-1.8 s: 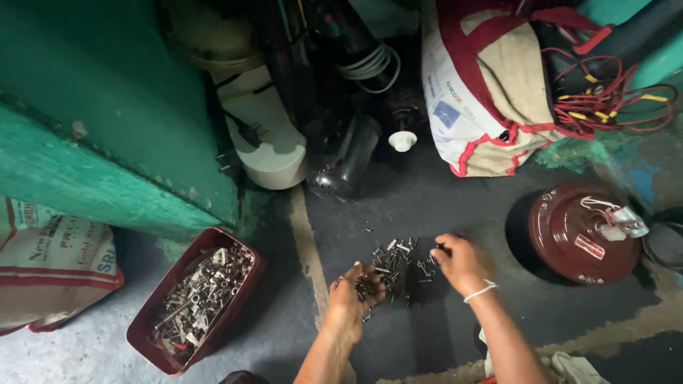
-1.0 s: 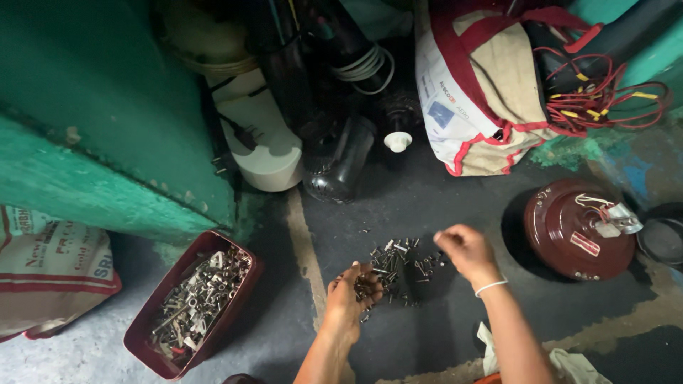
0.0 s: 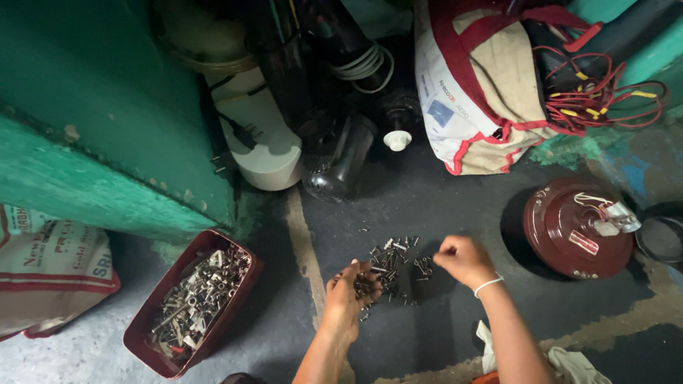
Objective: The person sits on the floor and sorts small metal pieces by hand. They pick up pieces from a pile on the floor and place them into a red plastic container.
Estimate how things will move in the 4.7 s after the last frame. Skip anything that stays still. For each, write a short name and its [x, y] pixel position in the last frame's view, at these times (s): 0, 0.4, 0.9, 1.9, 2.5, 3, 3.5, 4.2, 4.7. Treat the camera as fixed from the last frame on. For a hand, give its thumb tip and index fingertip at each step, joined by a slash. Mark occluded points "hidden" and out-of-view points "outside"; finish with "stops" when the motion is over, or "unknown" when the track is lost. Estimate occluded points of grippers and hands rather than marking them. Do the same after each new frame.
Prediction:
left hand: [353, 262]/[370, 268] [354, 262]/[371, 266] [360, 266]/[371, 281] [358, 264]/[367, 280] [359, 263]/[369, 280] [359, 263]/[368, 281] [358, 263]/[368, 281] [357, 268]/[375, 274] [358, 262]/[359, 288]
right hand: [437, 258]/[443, 256] [440, 267]/[447, 263] [425, 265]/[434, 262] [437, 251]/[440, 250] [433, 255]/[434, 255] [419, 264]/[425, 261] [429, 250]/[430, 252] [413, 270]/[420, 270] [434, 280]/[439, 270]

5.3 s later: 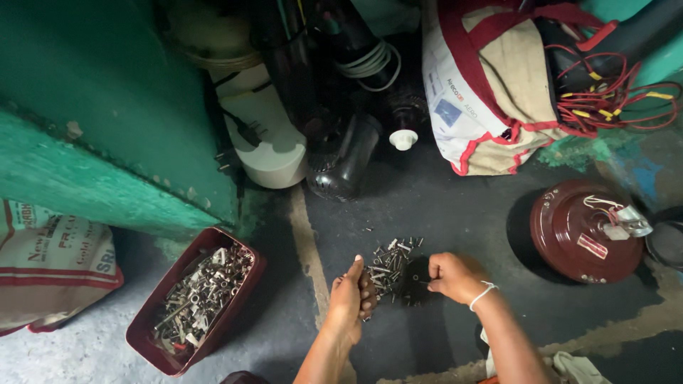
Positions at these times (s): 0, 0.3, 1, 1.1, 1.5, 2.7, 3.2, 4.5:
left hand: [359, 257]/[359, 284] [360, 257]/[359, 285] [359, 257]/[359, 285] [359, 258]/[359, 285] [358, 261]/[374, 277] [382, 267]/[385, 292] [355, 253]/[359, 277] [346, 256]/[361, 263]
right hand: [430, 288]/[438, 280] [433, 264]/[440, 262] [445, 254]/[450, 252] [442, 269]/[443, 262] [430, 269]/[435, 267] [404, 313]/[407, 306] [392, 329]/[388, 325] [401, 270]/[403, 261]

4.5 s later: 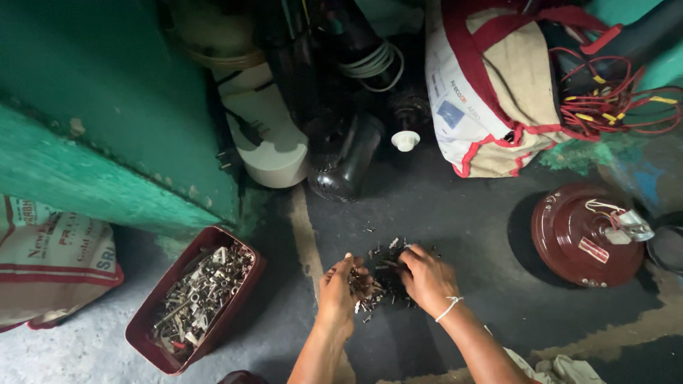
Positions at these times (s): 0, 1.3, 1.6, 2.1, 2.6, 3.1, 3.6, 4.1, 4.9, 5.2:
handful of screws and small metal pieces: [359, 283] [356, 286] [364, 289] [362, 286] [359, 285] [341, 279] [340, 278] [341, 276] [356, 283] [356, 281]
left hand: [347, 256]/[362, 263] [343, 259]/[359, 271] [355, 264]/[372, 273] [350, 261]/[367, 270] [348, 262]/[365, 265] [331, 255]/[343, 264] [329, 250]/[339, 263] [331, 248]/[341, 263] [344, 261]/[361, 264] [345, 260]/[360, 265]
right hand: [401, 271]/[404, 262] [412, 262]/[415, 259] [411, 260]/[408, 249] [395, 277]/[393, 268] [413, 263]/[413, 260] [376, 336]/[360, 332] [405, 278]/[399, 280] [402, 298]/[409, 287] [400, 273]/[403, 266] [398, 274]/[404, 271]

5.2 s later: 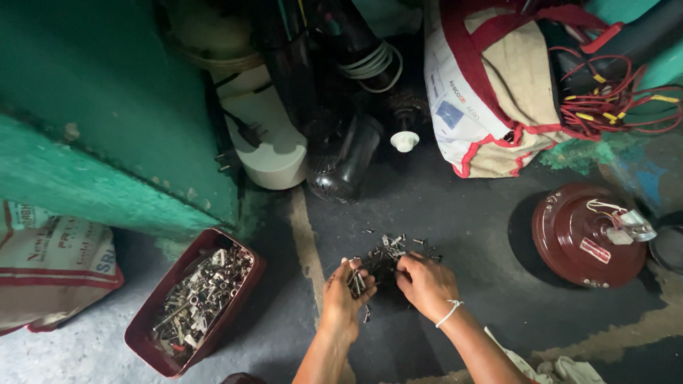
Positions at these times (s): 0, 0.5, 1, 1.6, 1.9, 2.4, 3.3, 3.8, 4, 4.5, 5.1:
handful of screws and small metal pieces: [355, 283] [356, 285] [324, 276] [342, 279] [349, 279] [359, 285] [353, 283] stops
left hand: [344, 261]/[359, 266] [345, 262]/[359, 266] [311, 248]/[323, 262] [329, 250]/[341, 265] [338, 255]/[353, 263] [347, 261]/[362, 271] [342, 255]/[354, 272] stops
right hand: [398, 276]/[403, 272] [379, 280]/[381, 274] [369, 299]/[362, 296] [400, 269]/[407, 265] [400, 274]/[404, 265] [379, 280]/[382, 265] [425, 253]/[433, 249] [430, 254]/[437, 251] [421, 260]/[429, 260] [438, 261]/[445, 255] [432, 261]/[440, 258]

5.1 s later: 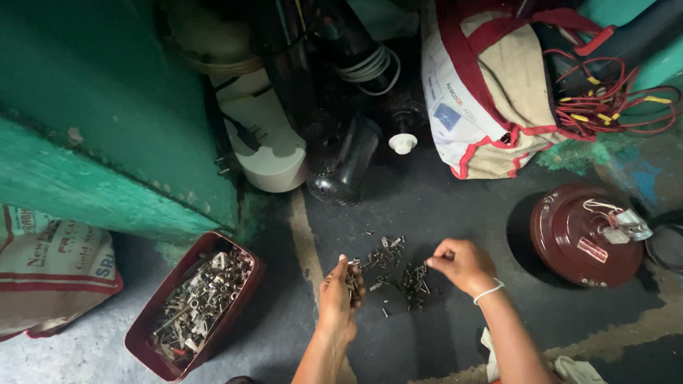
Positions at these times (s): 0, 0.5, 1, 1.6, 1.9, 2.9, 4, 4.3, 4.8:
handful of screws and small metal pieces: [352, 284] [353, 283] [352, 283] [352, 283] [352, 282] [351, 282] [291, 268] hidden hidden
left hand: [342, 256]/[355, 274] [342, 256]/[355, 273] [343, 255]/[355, 274] [342, 257]/[354, 274] [342, 256]/[355, 274] [341, 254]/[353, 271] [275, 237]/[291, 252] [219, 243]/[221, 237] [379, 279]/[344, 245]
right hand: [431, 263]/[438, 260] [428, 266]/[435, 264] [424, 269]/[426, 262] [426, 269]/[434, 269] [429, 264]/[435, 262] [433, 247]/[437, 245] [442, 285]/[441, 272] [440, 269]/[440, 260] [450, 254]/[452, 244]

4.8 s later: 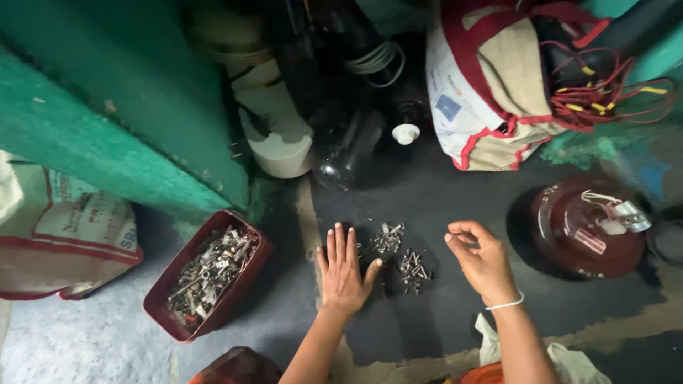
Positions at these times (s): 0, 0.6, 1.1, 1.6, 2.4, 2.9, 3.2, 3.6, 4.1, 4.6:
loose pile of screws and small metal pieces: [395, 257] [411, 261] [387, 271] stops
small handful of metal pieces: hidden hidden hidden hidden [367, 280] [356, 277] [358, 277] [357, 279] [346, 271] [340, 269]
left hand: [381, 261]/[349, 228] [437, 292]/[427, 251] [357, 266]/[341, 236] [342, 250]/[355, 249] [357, 255]/[373, 262] [351, 254]/[359, 266] [353, 255]/[362, 256] [350, 255]/[364, 262] [336, 247]/[348, 257] [331, 246]/[345, 252]
right hand: [449, 240]/[452, 231] [449, 236]/[453, 228] [444, 261]/[443, 254] [433, 260]/[437, 256] [396, 267]/[396, 253] [419, 253]/[424, 253] [417, 264]/[425, 260] [388, 267]/[386, 257] [396, 258]/[401, 253] [383, 292]/[387, 297]

